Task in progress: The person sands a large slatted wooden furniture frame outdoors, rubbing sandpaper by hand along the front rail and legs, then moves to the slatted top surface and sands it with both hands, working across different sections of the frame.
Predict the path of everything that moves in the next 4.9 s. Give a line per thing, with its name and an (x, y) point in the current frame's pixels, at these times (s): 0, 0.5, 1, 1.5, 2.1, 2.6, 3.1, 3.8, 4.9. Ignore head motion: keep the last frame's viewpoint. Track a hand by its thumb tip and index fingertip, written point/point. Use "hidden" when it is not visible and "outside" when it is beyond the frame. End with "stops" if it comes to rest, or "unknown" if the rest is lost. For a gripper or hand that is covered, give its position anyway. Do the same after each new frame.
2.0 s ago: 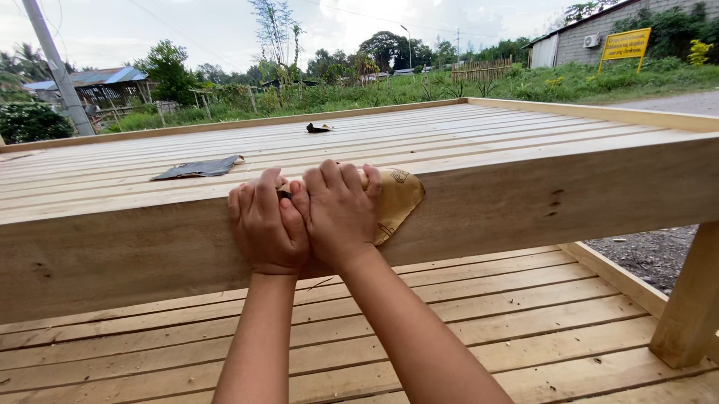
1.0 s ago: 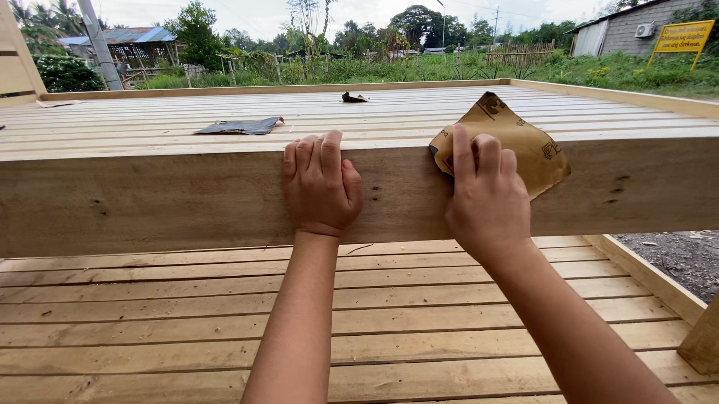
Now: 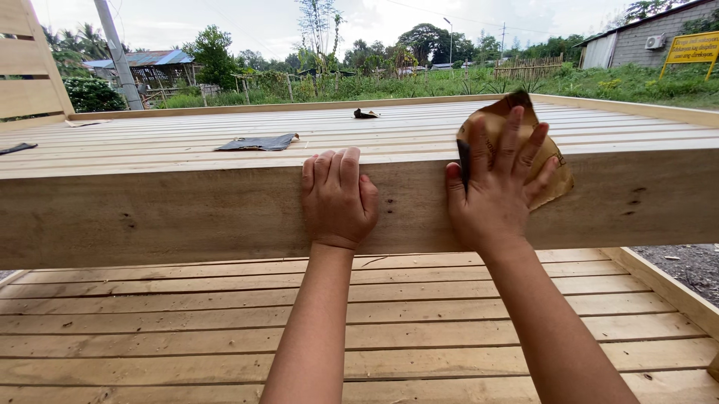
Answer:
tan-backed sandpaper sheet: (512, 153) (456, 181) (445, 188) (442, 217) (575, 209) (464, 207) (476, 199) (501, 190) (687, 184)
right hand: (448, 167)/(483, 120) (398, 192)/(407, 151) (387, 201)/(403, 158) (386, 222)/(402, 180) (525, 198)/(571, 164) (408, 215)/(419, 171) (426, 197)/(465, 159) (448, 185)/(496, 148) (649, 166)/outside

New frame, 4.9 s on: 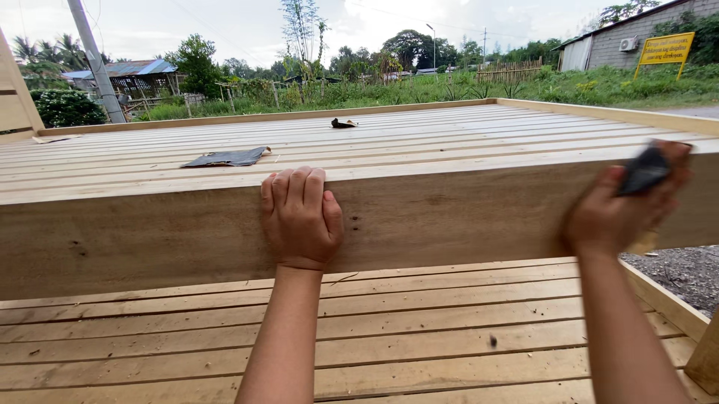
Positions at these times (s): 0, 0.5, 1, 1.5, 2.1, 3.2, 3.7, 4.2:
tan-backed sandpaper sheet: (649, 189) (446, 208) (473, 205) (689, 219) (669, 201) (409, 218) (588, 194) (632, 200)
right hand: (613, 172)/(677, 153) (395, 217)/(410, 174) (425, 202)/(467, 166) (655, 192)/outside (638, 172)/(702, 157) (361, 229)/(375, 189) (539, 174)/(591, 144) (583, 177)/(637, 150)

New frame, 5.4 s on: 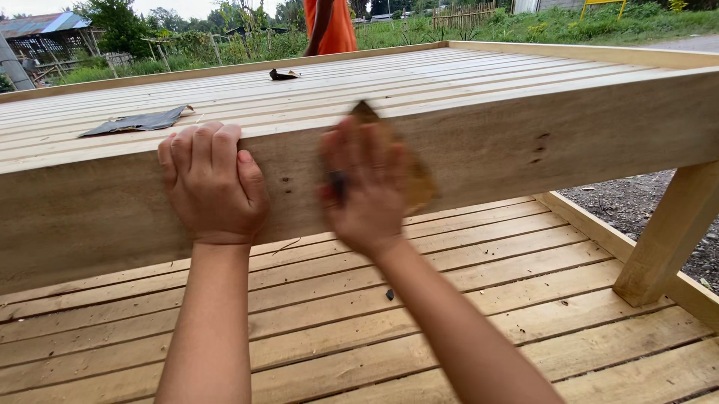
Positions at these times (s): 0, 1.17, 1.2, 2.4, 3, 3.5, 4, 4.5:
tan-backed sandpaper sheet: (382, 163) (439, 191) (407, 195) (542, 177) (591, 166) (628, 175) (673, 165) (660, 161)
left hand: (242, 156)/(238, 137) (246, 151)/(238, 138) (245, 150)/(239, 138) (247, 153)/(236, 132) (262, 152)/(237, 137) (362, 149)/(334, 121) stops
right hand: (322, 187)/(328, 137) (413, 187)/(460, 169) (372, 199)/(416, 173) (521, 167)/(576, 167) (575, 151)/(630, 167) (617, 158)/(627, 161) (666, 148)/(664, 157) (648, 149)/(688, 171)

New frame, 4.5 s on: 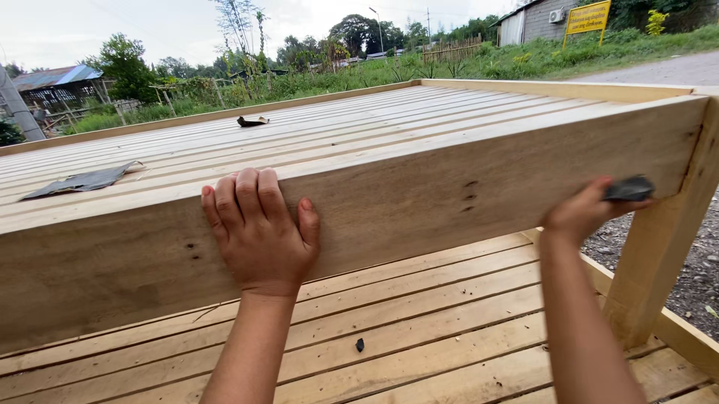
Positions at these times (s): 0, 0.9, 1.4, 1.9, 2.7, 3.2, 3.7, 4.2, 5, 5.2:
tan-backed sandpaper sheet: (625, 191) (572, 206) (486, 230) (436, 233) (376, 234) (337, 241) (316, 241) (308, 242) (379, 226) (308, 244)
left hand: (300, 198)/(269, 174) (300, 198)/(268, 176) (328, 194)/(297, 165) (323, 203)/(302, 156) (201, 231)/(163, 189) (205, 230)/(170, 187) (200, 230)/(171, 185) (199, 230)/(166, 185) (194, 230)/(165, 185) (194, 235)/(169, 188)
right hand: (610, 180)/(655, 200) (555, 196)/(592, 214) (470, 215)/(509, 217) (419, 223)/(476, 231) (328, 256)/(349, 212) (301, 276)/(260, 275) (300, 278)/(256, 283) (297, 268)/(252, 284) (348, 260)/(315, 251) (287, 285)/(259, 271)

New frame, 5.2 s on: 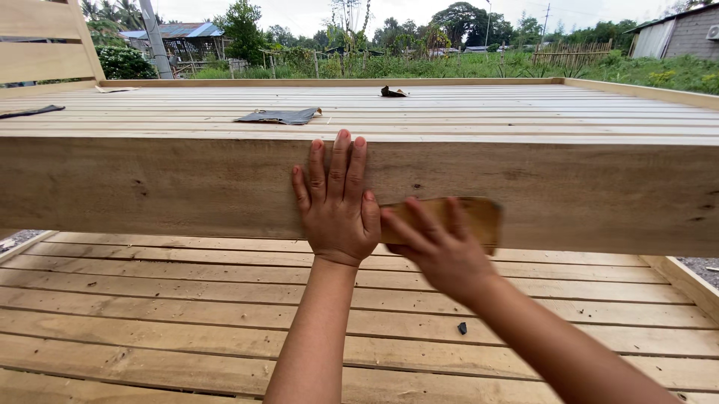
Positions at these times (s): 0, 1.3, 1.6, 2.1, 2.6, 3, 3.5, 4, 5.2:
tan-backed sandpaper sheet: (443, 224) (471, 217) (501, 223) (469, 224) (463, 226) (453, 227) (486, 228) (442, 227) (477, 216)
left hand: (364, 190)/(359, 141) (365, 187)/(358, 138) (364, 187)/(358, 139) (364, 188)/(358, 138) (363, 188)/(358, 140) (364, 189)/(359, 139) (363, 187)/(359, 138) (361, 188)/(355, 139) (414, 229)/(419, 237)
right hand: (412, 259)/(389, 238) (451, 247)/(407, 249) (468, 249)/(423, 253) (453, 250)/(411, 251) (451, 256)/(410, 257) (438, 257)/(401, 253) (466, 257)/(438, 247) (419, 245)/(388, 244) (462, 238)/(421, 234)

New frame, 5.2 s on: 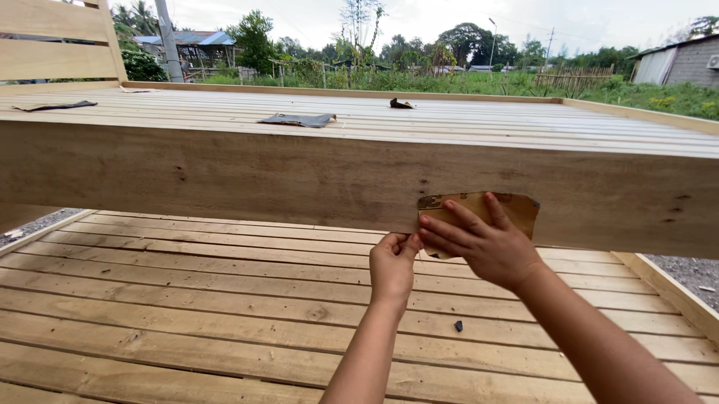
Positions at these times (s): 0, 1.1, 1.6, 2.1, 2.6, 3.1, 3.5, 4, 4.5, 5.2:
tan-backed sandpaper sheet: (477, 222) (398, 218) (418, 223) (531, 230) (554, 234) (421, 223) (494, 224) (498, 196) (476, 156) (537, 211)
left hand: (419, 231)/(423, 239) (340, 173)/(333, 136) (341, 178)/(332, 134) (343, 177)/(331, 134) (338, 178)/(328, 134) (332, 179)/(325, 136) (339, 178)/(328, 136) (354, 164)/(335, 135) (350, 167)/(332, 135) (341, 167)/(322, 133)
right hand: (463, 242)/(425, 237) (386, 243)/(353, 240) (403, 253)/(402, 248) (504, 260)/(481, 252) (523, 266)/(505, 253) (415, 255)/(407, 251) (450, 258)/(429, 237) (439, 220)/(435, 181) (424, 181)/(431, 140) (481, 217)/(491, 176)

